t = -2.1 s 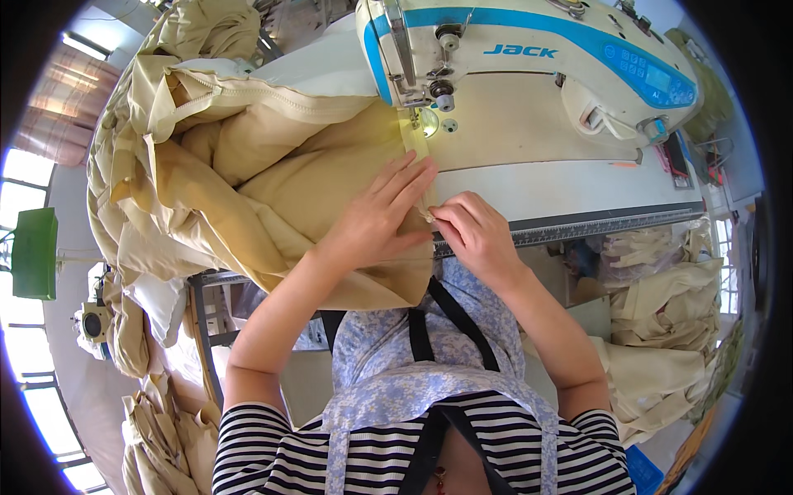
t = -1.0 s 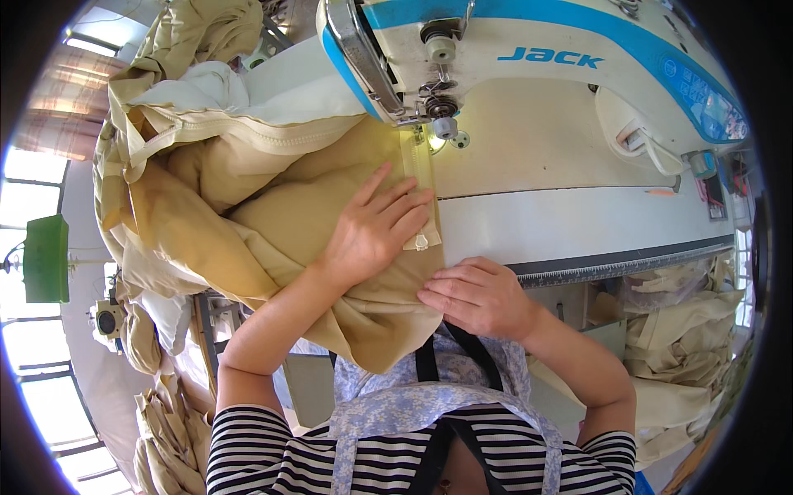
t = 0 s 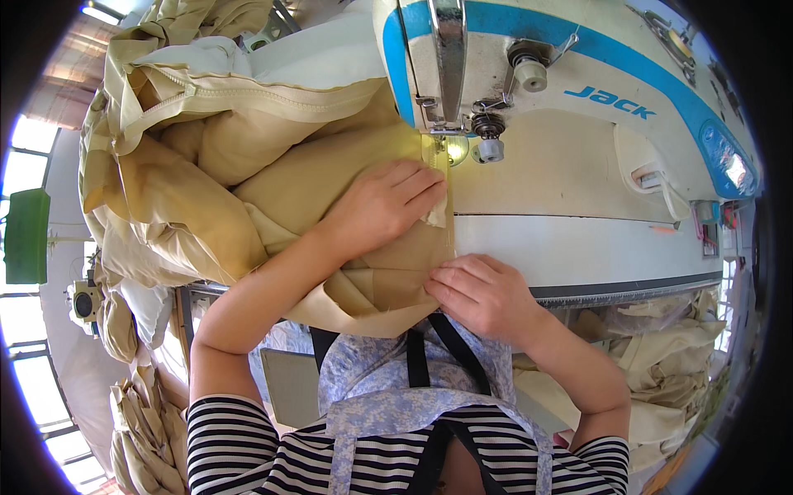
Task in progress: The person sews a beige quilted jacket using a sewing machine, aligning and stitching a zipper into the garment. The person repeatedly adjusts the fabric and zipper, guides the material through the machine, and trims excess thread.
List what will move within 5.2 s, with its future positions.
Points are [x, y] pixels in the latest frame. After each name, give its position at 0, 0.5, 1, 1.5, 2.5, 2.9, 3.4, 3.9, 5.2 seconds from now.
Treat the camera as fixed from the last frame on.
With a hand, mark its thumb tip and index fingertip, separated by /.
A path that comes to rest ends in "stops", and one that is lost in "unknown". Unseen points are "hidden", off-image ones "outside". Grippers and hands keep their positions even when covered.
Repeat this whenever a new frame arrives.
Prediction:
beige quilted jacket: [260, 192] [267, 192] [261, 183] [254, 166] [247, 142] [245, 145] [242, 154] [260, 163] [261, 203]
beige zipper with metal slider: [435, 167] [437, 174] [435, 164] [437, 155] [435, 143] [426, 160] [416, 179] [407, 198] [404, 208]
thin orange and white marking pen: [663, 228] [663, 228] [663, 228] [663, 228] [663, 228] [663, 228] [663, 228] hidden [462, 214]
left hand: [418, 208]/[442, 188] [411, 232]/[435, 215] [419, 224]/[437, 215] [423, 189]/[437, 176] [417, 151]/[428, 143] [423, 147]/[427, 141] [329, 64]/[302, 29] [397, 94]/[396, 56] [394, 223]/[388, 167]
right hand: [442, 297]/[432, 283] [444, 303]/[432, 291] [447, 292]/[440, 281] [451, 257]/[437, 245] [449, 212]/[444, 206] [450, 209]/[443, 201] [443, 229]/[430, 222] [386, 377]/[379, 369] [466, 195]/[434, 191]

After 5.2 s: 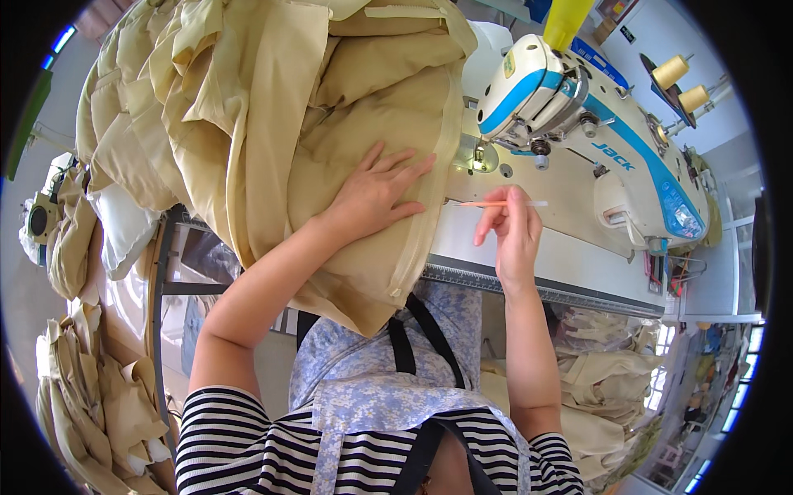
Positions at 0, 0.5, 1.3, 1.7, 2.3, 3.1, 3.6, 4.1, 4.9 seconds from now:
beige quilted jacket: [304, 155] [307, 165] [308, 160] [287, 160] [289, 158] [289, 160] [298, 124] [308, 133] [286, 168]
beige zipper with metal slider: [434, 198] [437, 193] [443, 191] [402, 191] [416, 196] [418, 198] [406, 193] [405, 207] [422, 214]
thin orange and white marking pen: [502, 204] [461, 180] [489, 186] [484, 185] [455, 155] [450, 157] [411, 198] [350, 348] [464, 222]
left hand: [419, 209]/[433, 161] [421, 216]/[432, 154] [423, 192]/[433, 160] [383, 216]/[391, 186] [394, 218]/[413, 195] [392, 219]/[415, 193] [399, 140]/[407, 104] [411, 98]/[401, 78] [406, 252]/[435, 191]
right hand: [505, 193]/[478, 186] [439, 180]/[435, 187] [470, 177]/[458, 178] [468, 180]/[456, 180] [434, 156]/[432, 165] [429, 162]/[427, 167] [416, 200]/[406, 179] [356, 343]/[348, 335] [438, 221]/[428, 226]

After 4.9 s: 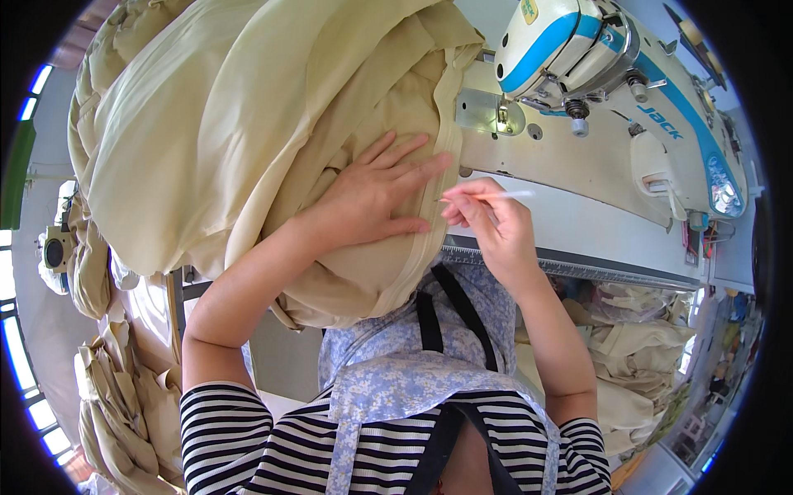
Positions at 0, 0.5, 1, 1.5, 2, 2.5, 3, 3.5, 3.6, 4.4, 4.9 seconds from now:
beige quilted jacket: [279, 155] [276, 165] [282, 147] [278, 128] [279, 125] [282, 133] [282, 136] [281, 125] [283, 122] [291, 102] [286, 104]
thin orange and white marking pen: [488, 197] [456, 180] [494, 172] [447, 155] [475, 83] [457, 85] [444, 87] [513, 136] [566, 175] [667, 231] [670, 251]
left hand: [425, 229]/[452, 158] [427, 230]/[449, 156] [427, 190]/[448, 150] [420, 174]/[425, 138] [426, 175]/[430, 137] [427, 173]/[429, 138] [428, 175]/[429, 138] [420, 133]/[423, 106] [413, 104]/[421, 86] [431, 105]/[440, 84] [443, 100]/[447, 82]
right hand: [458, 195]/[448, 200] [439, 189]/[438, 194] [478, 176]/[467, 174] [463, 183]/[445, 160] [467, 113]/[456, 118] [455, 101]/[446, 109] [447, 106]/[441, 113] [518, 142]/[494, 141] [565, 175]/[542, 168] [670, 218]/[657, 218] [456, 119]/[464, 105]

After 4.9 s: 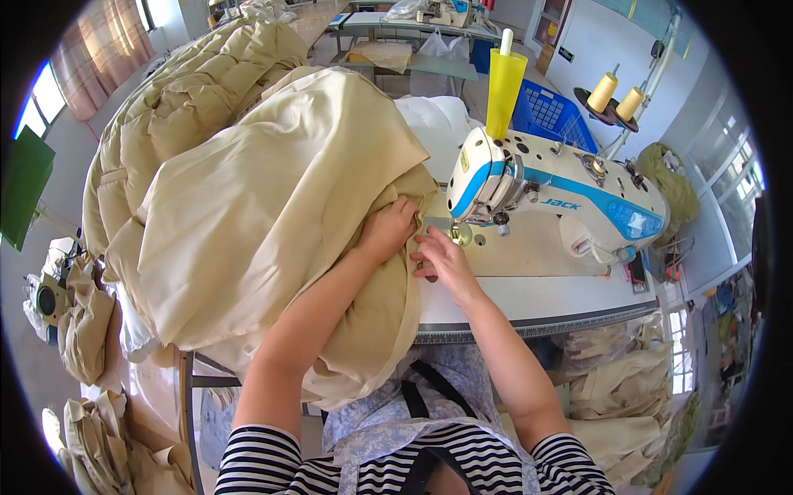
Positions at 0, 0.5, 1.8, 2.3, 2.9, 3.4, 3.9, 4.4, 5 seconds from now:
beige quilted jacket: [291, 229] [285, 233] [282, 241] [272, 242] [249, 303] [257, 290] [251, 299] [259, 274] [282, 265]
beige zipper with metal slider: [414, 285] [414, 285] [411, 272] [407, 268] [287, 391] [342, 325] [396, 366] [444, 337] [463, 317]
left hand: [411, 226]/[413, 211] [411, 227]/[404, 222] [398, 221]/[405, 223] [385, 331]/[387, 325] [278, 363]/[280, 353] [246, 350]/[252, 350] [275, 353]/[300, 362] [316, 398]/[305, 390] [331, 399]/[329, 393]
right hand: [422, 240]/[427, 228] [418, 208]/[412, 219] [396, 199]/[403, 206] [393, 157]/[393, 156] [266, 388]/[233, 327] [368, 321]/[379, 304] [315, 360]/[323, 360] [308, 382]/[310, 377] [292, 396]/[293, 390]

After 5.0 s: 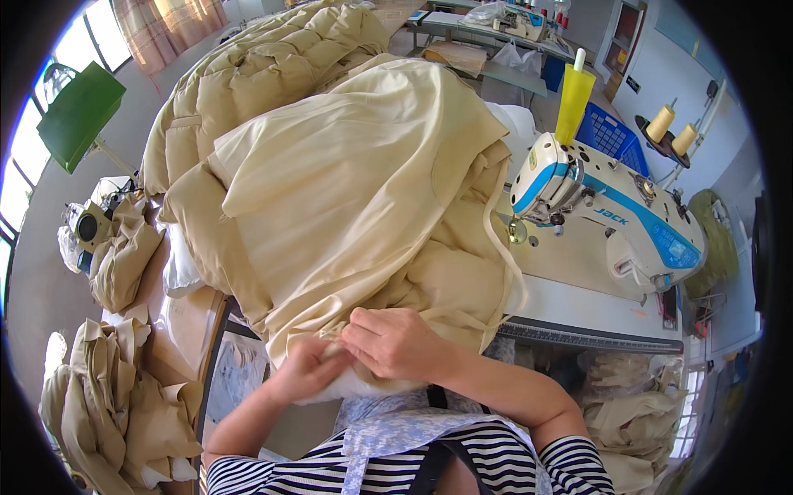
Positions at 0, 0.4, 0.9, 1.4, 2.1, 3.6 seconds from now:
beige quilted jacket: [353, 223] [352, 220] [350, 275] [322, 291] [277, 189] [319, 214]
beige zipper with metal slider: [511, 303] [487, 288] [489, 293] [491, 298] [420, 343] [319, 412]
left hand: [366, 363]/[365, 358] [319, 357]/[321, 349] [265, 296]/[290, 294] [227, 371]/[238, 357] [78, 125]/[67, 112] outside
right hand: [337, 346]/[340, 339] [463, 221]/[476, 215] [346, 393]/[336, 385] [438, 161]/[443, 179] [379, 289]/[393, 234] [330, 409]/[315, 400]

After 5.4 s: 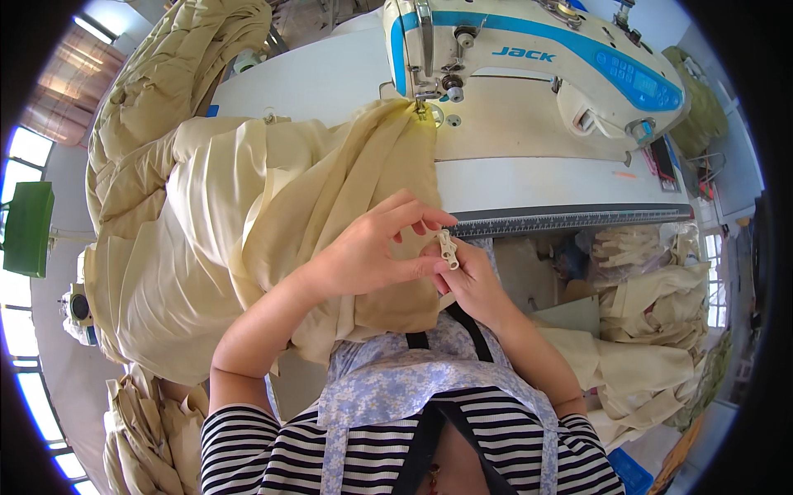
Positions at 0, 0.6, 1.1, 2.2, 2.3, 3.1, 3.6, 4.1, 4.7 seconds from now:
beige quilted jacket: [279, 235] [279, 235] [279, 235] [282, 224] [278, 229] [289, 227] [296, 221] [308, 217] [313, 214]
beige zipper with metal slider: [449, 254] [453, 257] [424, 224] [401, 223] [394, 217] [415, 221] [417, 211] [422, 208] [419, 203]
left hand: [442, 259]/[449, 224] [427, 227]/[441, 213] [413, 208]/[415, 190] [417, 126]/[412, 128] [423, 133]/[416, 131] [419, 142]/[413, 139] [419, 134]/[415, 130] stops
right hand: [425, 251]/[421, 265] [473, 250]/[430, 270] [424, 237]/[417, 237] [398, 332]/[396, 310] [402, 300]/[397, 286] [409, 285]/[415, 290] [413, 265]/[416, 274] [413, 268]/[422, 282] [410, 269]/[422, 283]

